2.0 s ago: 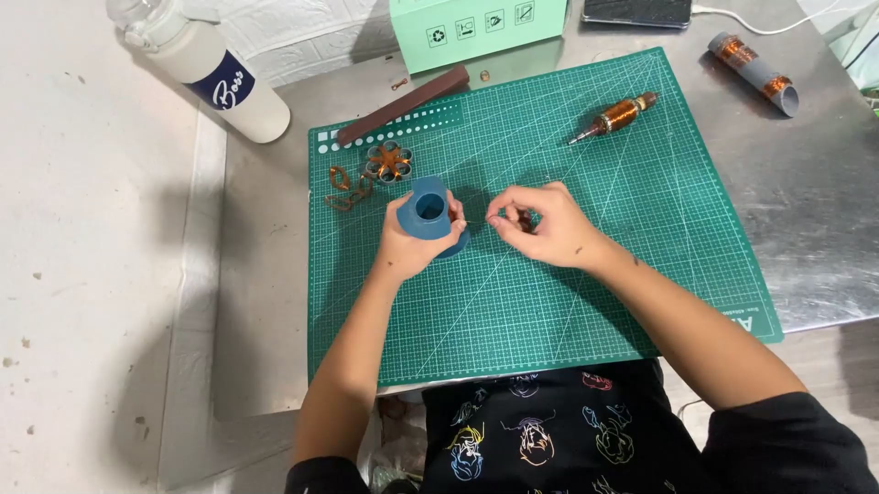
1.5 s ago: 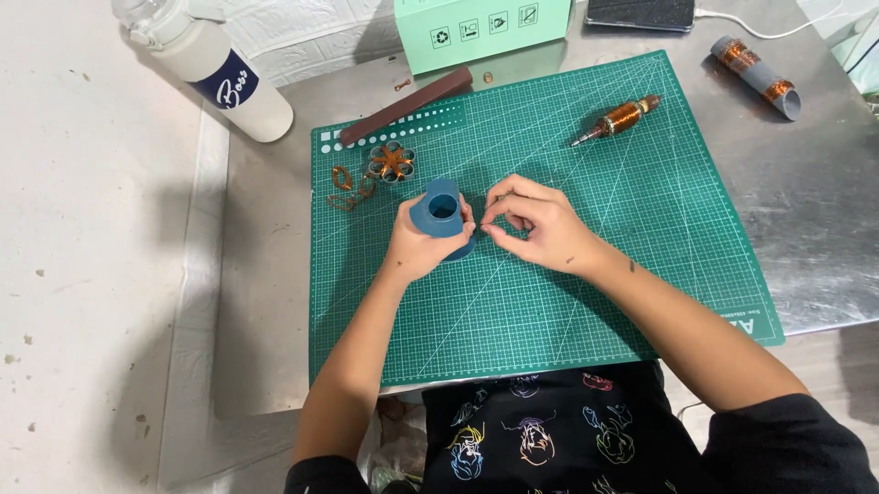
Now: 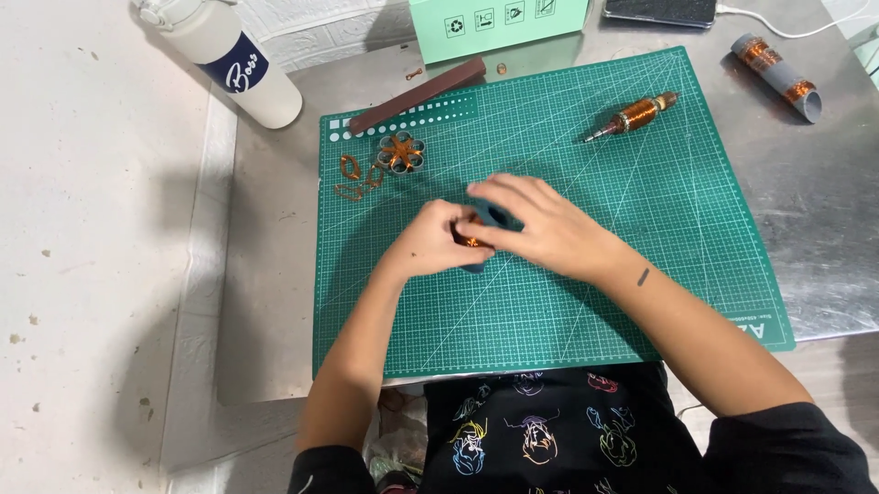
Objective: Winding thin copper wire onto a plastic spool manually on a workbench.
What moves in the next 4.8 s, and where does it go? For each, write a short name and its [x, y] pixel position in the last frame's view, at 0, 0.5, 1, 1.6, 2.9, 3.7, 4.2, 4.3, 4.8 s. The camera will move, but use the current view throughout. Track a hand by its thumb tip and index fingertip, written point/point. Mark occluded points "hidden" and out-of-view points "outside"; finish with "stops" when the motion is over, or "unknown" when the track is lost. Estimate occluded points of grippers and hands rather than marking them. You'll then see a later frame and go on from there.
blue plastic spool of copper wire: [478, 233] [484, 251] [532, 174] [526, 170] [536, 165] [530, 173] [527, 181] [531, 177] [538, 171]
left hand: [487, 256]/[491, 243] [486, 253]/[504, 223] [520, 213]/[506, 177] [522, 204]/[511, 186] [503, 197]/[495, 181] [499, 200]/[489, 173] [503, 206]/[491, 174] [503, 207]/[497, 180] [508, 208]/[505, 200]
right hand: [494, 235]/[466, 227] [491, 272]/[491, 243] [515, 194]/[529, 156] [513, 191]/[519, 173] [519, 186]/[534, 153] [517, 193]/[528, 160] [515, 200]/[523, 167] [520, 196]/[528, 167] [523, 188]/[532, 165]

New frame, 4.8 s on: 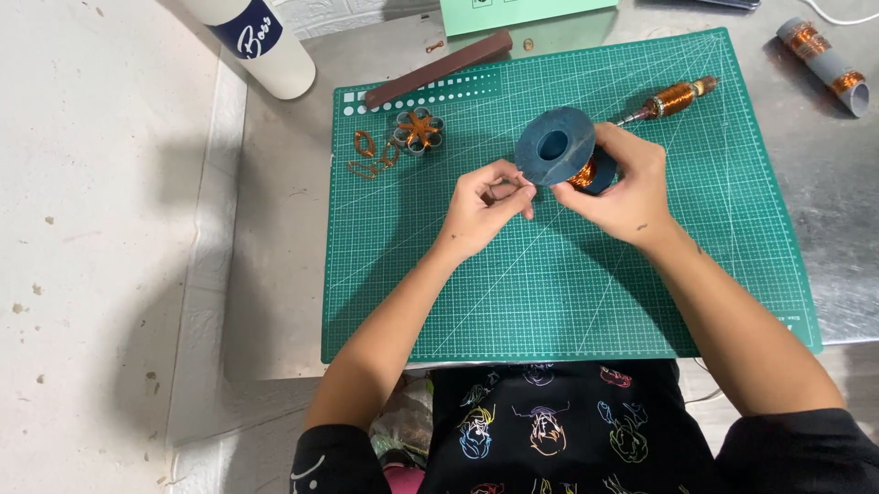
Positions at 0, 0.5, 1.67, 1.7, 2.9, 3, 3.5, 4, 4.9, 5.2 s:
blue plastic spool of copper wire: [567, 155] [566, 157] [558, 161] [559, 161] [564, 159] [564, 158] [563, 163] [560, 157] [553, 185] [557, 170]
left hand: [530, 193]/[528, 185] [526, 194]/[518, 186] [533, 205]/[507, 173] [534, 205]/[508, 173] [526, 189]/[494, 166] [528, 190]/[496, 167] [525, 191]/[500, 167] [528, 196]/[501, 172] [517, 192]/[500, 172] [518, 194]/[488, 165]
right hand: [550, 172]/[562, 148] [546, 177]/[559, 150] [542, 178]/[555, 158] [543, 177]/[556, 156] [546, 180]/[566, 157] [548, 179]/[566, 158] [547, 185]/[562, 162] [542, 177]/[563, 162] [538, 204]/[554, 181] [540, 191]/[558, 174]

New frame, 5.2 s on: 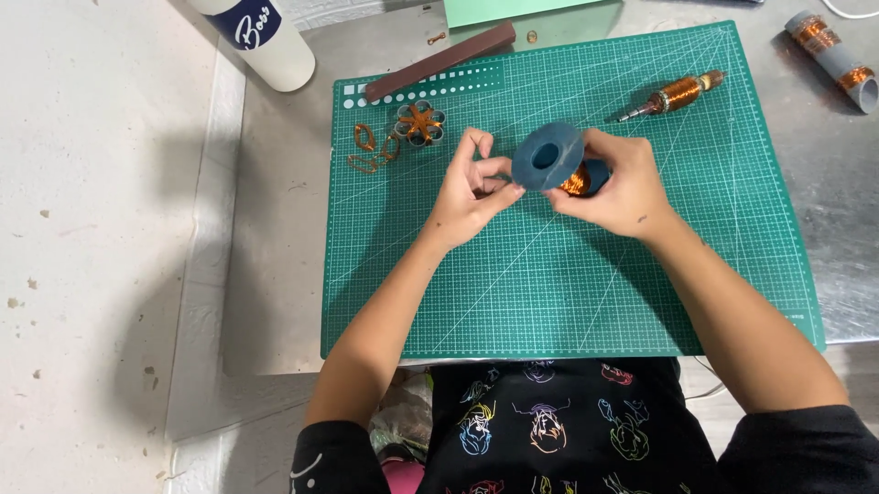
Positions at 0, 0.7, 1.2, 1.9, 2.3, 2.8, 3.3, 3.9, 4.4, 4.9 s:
blue plastic spool of copper wire: [560, 165] [561, 159] [566, 151] [595, 130] [565, 153] [569, 146] [577, 141] [565, 154] [570, 148] [586, 134]
left hand: [520, 188]/[490, 159] [533, 188]/[508, 160] [531, 186]/[506, 167] [535, 189]/[509, 167] [532, 180]/[507, 162] [536, 185]/[502, 165] [536, 186]/[506, 164] [530, 182]/[504, 152] [536, 186]/[507, 160] [537, 189]/[509, 166]
right hand: [543, 186]/[561, 168] [545, 178]/[564, 161] [543, 170]/[568, 151] [575, 152]/[590, 127] [543, 172]/[567, 156] [549, 169]/[562, 148] [554, 163]/[571, 143] [542, 171]/[567, 153] [546, 170]/[569, 148] [559, 151]/[579, 135]

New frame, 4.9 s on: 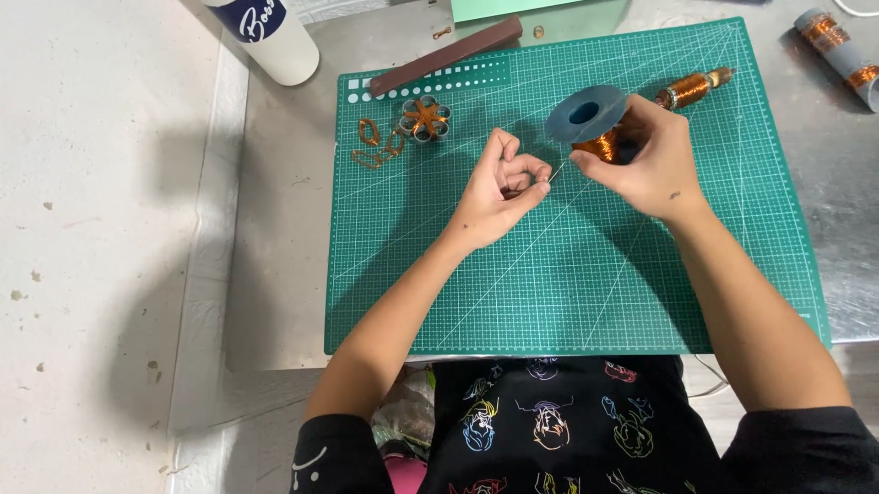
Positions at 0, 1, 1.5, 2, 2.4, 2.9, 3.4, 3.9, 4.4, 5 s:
blue plastic spool of copper wire: [596, 130] [567, 157] [569, 154] [574, 150] [591, 135] [578, 146] [574, 149] [577, 147] [568, 157] [559, 162]
left hand: [544, 186]/[517, 162] [544, 179]/[524, 162] [539, 187]/[514, 161] [543, 192]/[515, 168] [548, 195]/[518, 169] [541, 182]/[516, 156] [545, 184]/[523, 152] [539, 182]/[519, 147] [540, 184]/[522, 147] [536, 191]/[510, 142]
right hand: [567, 147]/[588, 131] [550, 178]/[572, 156] [549, 175]/[571, 154] [557, 173]/[578, 151] [568, 156]/[593, 136] [556, 165]/[580, 145] [554, 170]/[577, 148] [553, 164]/[580, 146] [544, 174]/[569, 153] [537, 180]/[563, 157]

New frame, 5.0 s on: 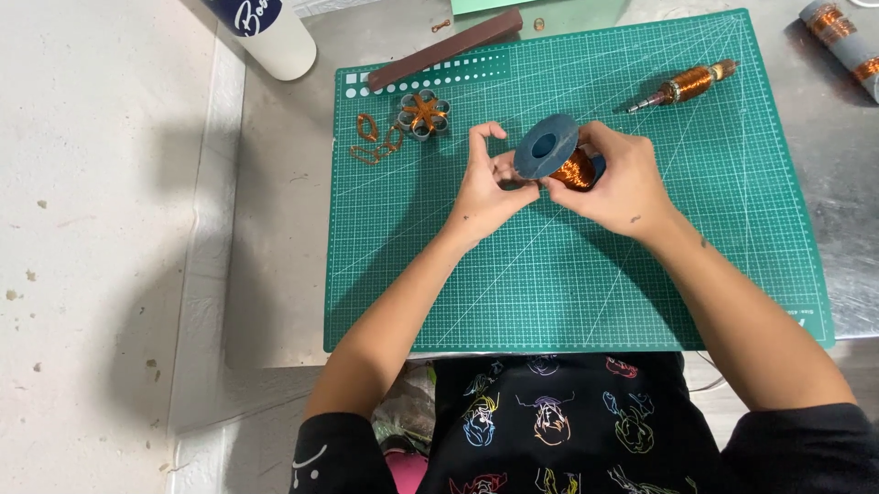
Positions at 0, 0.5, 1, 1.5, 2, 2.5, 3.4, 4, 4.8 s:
blue plastic spool of copper wire: [560, 158] [559, 158] [560, 158] [563, 155] [564, 153] [572, 145] [588, 130] [594, 121] [633, 97]
left hand: [537, 187]/[510, 138] [532, 184]/[511, 140] [535, 185]/[515, 139] [531, 189]/[514, 141] [533, 191]/[521, 144] [534, 194]/[524, 147] [538, 171]/[523, 144] [551, 177]/[525, 167] [546, 183]/[532, 160]
right hand: [538, 176]/[564, 152] [537, 178]/[563, 154] [539, 175]/[563, 152] [541, 174]/[567, 151] [543, 173]/[570, 152] [549, 162]/[576, 144] [561, 147]/[592, 131] [575, 145]/[590, 121] [603, 122]/[621, 91]

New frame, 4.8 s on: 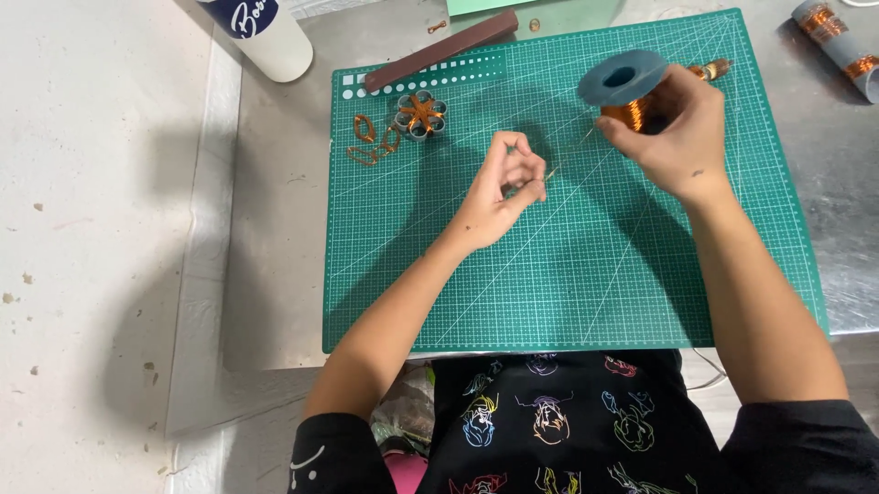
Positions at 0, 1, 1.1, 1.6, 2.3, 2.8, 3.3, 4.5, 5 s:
blue plastic spool of copper wire: [628, 96] [580, 135] [585, 130] [584, 134] [584, 126] [590, 123] [603, 115] [569, 140] [573, 137]
left hand: [542, 182]/[529, 159] [540, 184]/[520, 163] [539, 185]/[519, 166] [538, 170]/[506, 151] [541, 175]/[513, 160] [550, 185]/[523, 172] [539, 186]/[522, 163] [536, 176]/[511, 159] [542, 184]/[521, 172]
right hand: [599, 121]/[616, 90] [555, 157]/[578, 135] [560, 153]/[582, 133] [558, 155]/[583, 134] [561, 151]/[580, 126] [566, 149]/[576, 117] [576, 142]/[592, 114] [548, 163]/[563, 138] [553, 165]/[569, 138]

